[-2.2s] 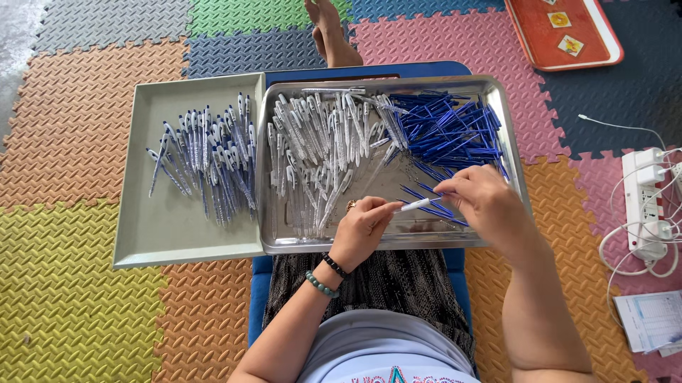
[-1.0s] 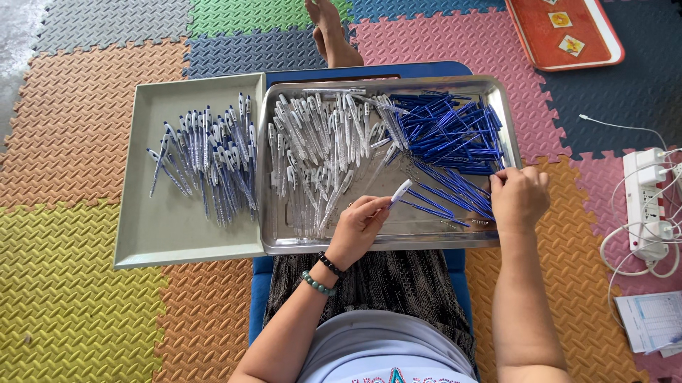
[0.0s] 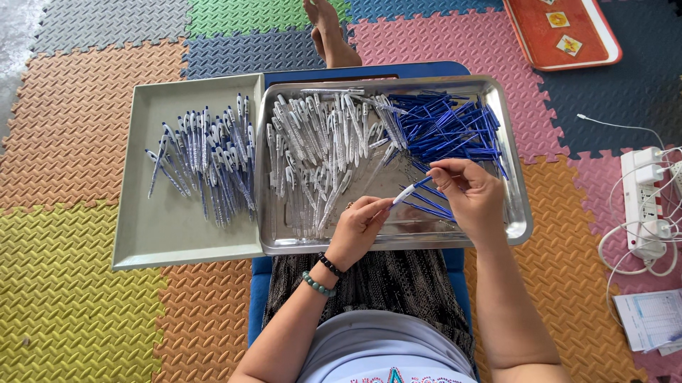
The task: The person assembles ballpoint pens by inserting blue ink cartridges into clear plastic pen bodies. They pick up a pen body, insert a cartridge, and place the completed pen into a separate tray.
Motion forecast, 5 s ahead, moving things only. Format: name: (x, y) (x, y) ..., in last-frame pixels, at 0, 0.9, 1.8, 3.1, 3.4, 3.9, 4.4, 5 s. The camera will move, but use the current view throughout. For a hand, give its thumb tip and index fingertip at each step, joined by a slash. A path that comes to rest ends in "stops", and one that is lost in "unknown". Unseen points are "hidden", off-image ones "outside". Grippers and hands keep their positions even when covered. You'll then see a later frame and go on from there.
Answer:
clear pen body with white clip: (396, 200) (396, 200) (393, 199) (359, 175) (231, 159) hidden hidden hidden
blue pen plunger: (424, 181) (417, 179) (408, 181) hidden hidden hidden hidden hidden
left hand: (386, 211)/(394, 201) (388, 212)/(394, 201) (385, 212)/(394, 201) (359, 196)/(358, 180) (244, 171)/(232, 159) (230, 175)/(214, 161) (307, 175)/(305, 166) (331, 190)/(329, 177)
right hand: (431, 170)/(434, 166) (421, 176)/(419, 165) (413, 177)/(409, 174) (439, 170)/(441, 172) (433, 177)/(435, 176) (416, 181)/(420, 179) (423, 174)/(420, 172) (335, 225)/(330, 224)

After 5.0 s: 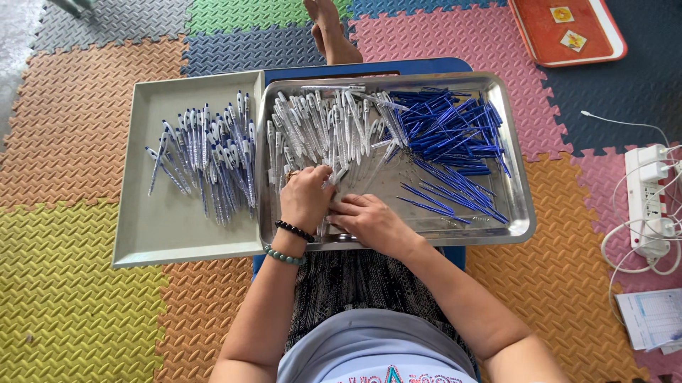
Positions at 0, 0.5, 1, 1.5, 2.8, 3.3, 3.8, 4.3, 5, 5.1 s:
clear pen body with white clip: hidden hidden hidden (334, 188) (377, 195) (377, 193) (367, 190) (371, 188) (381, 195) (381, 196)
left hand: (332, 188)/(330, 174) (332, 192)/(326, 168) (336, 196)/(330, 184) (323, 193)/(326, 188) (375, 203)/(379, 189) (373, 203)/(376, 187) (368, 198)/(366, 182) (374, 200)/(370, 184) (378, 206)/(382, 193) (378, 206)/(382, 193)
right hand: (336, 223)/(331, 222) (382, 202)/(381, 195) (374, 234)/(382, 225) (400, 201)/(397, 195) (387, 179)/(394, 174) (417, 174)/(421, 169) (442, 211)/(443, 211) (438, 211)/(443, 210) (457, 146)/(466, 134) (450, 142)/(458, 132)

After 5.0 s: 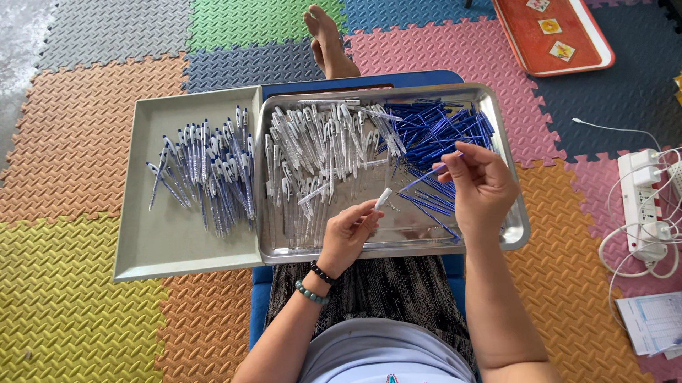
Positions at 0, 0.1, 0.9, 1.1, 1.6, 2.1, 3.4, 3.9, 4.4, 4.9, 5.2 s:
blue ink cartridge: (428, 173) (422, 171) (384, 192) hidden hidden hidden hidden hidden hidden hidden hidden
right hand: (450, 156)/(458, 144) (443, 153)/(451, 143) (389, 179)/(389, 180) (417, 170)/(414, 174) (469, 186)/(470, 181) (440, 173)/(448, 166) (395, 177)/(394, 166) (393, 176)/(391, 166) (389, 174)/(387, 166) (395, 176)/(391, 165) (390, 181)/(390, 176)

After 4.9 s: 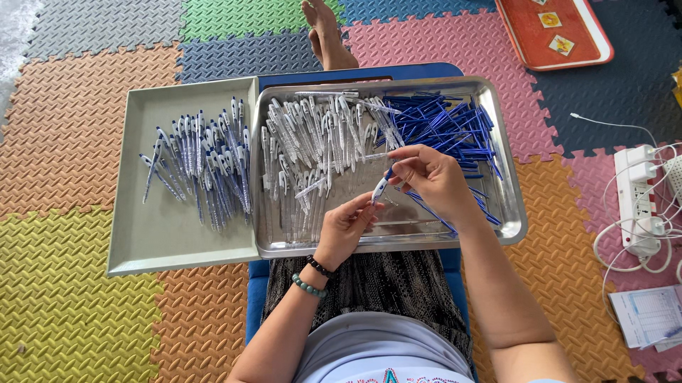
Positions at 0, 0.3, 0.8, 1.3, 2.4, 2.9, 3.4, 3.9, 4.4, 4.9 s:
clear pen body with white clip: (375, 197) (375, 197) (376, 198) (367, 193) (366, 193) (364, 189) (201, 162) hidden hidden hidden
blue pen plunger: (389, 173) (388, 175) (387, 177) (381, 168) (379, 169) (374, 167) hidden hidden hidden hidden
left hand: (373, 209)/(376, 193) (372, 208)/(376, 196) (372, 208)/(375, 195) (365, 201)/(364, 183) (362, 201)/(359, 180) (362, 202)/(362, 186) (203, 174)/(199, 163) (209, 177)/(205, 169) (325, 187)/(324, 172) (325, 188)/(317, 171)
right hand: (394, 169)/(390, 158) (388, 174)/(388, 169) (388, 176)/(389, 174) (440, 162)/(441, 162) (437, 182)/(440, 179) (409, 184)/(415, 185) (419, 186)/(423, 175) (416, 188)/(420, 184) stops

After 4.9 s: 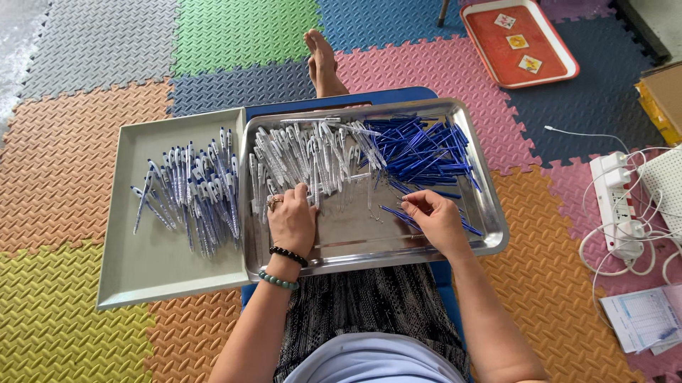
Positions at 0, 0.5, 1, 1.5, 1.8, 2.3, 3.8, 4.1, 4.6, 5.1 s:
clear pen body with white clip: hidden (327, 224) (345, 212) (357, 215) (358, 215) (361, 219) (353, 212) (355, 213) (358, 216) (361, 217)
blue ink cartridge: hidden hidden hidden hidden hidden hidden hidden hidden (406, 184) (383, 186)
left hand: (314, 211)/(305, 194) (327, 232)/(332, 219) (351, 215)/(347, 205) (362, 226)/(355, 214) (362, 227)/(355, 215) (363, 230)/(362, 215) (352, 221)/(355, 210) (353, 222)/(356, 211) (355, 226)/(360, 212) (356, 227)/(363, 215)
right hand: (402, 204)/(403, 200) (407, 206)/(407, 199) (405, 209)/(403, 203) (405, 209)/(402, 202) (404, 210)/(403, 204) (399, 201)/(398, 197) (432, 236)/(435, 232) (437, 213)/(441, 214) (413, 174)/(423, 159) (391, 170)/(397, 160)

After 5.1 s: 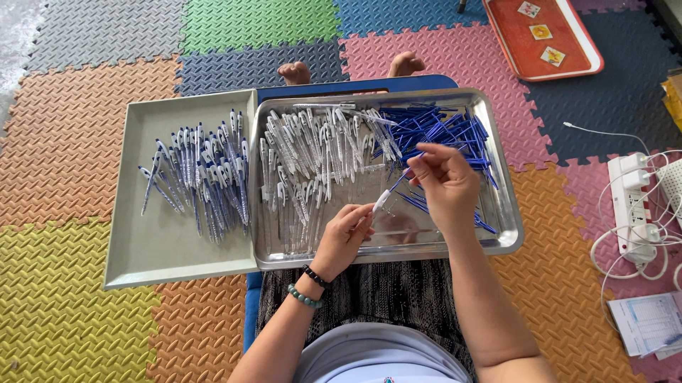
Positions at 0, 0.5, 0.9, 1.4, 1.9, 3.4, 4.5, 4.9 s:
blue ink cartridge: (402, 178) (379, 194) hidden hidden hidden hidden hidden hidden
blue pen plunger: hidden hidden hidden hidden (413, 184) (389, 179) (383, 183) (381, 185)
right hand: (412, 162)/(419, 151) (383, 180)/(381, 175) (374, 198)/(368, 179) (471, 197)/(471, 189) (428, 181)/(430, 178) (390, 174)/(392, 163) (385, 176)/(384, 177) (380, 182)/(380, 181)

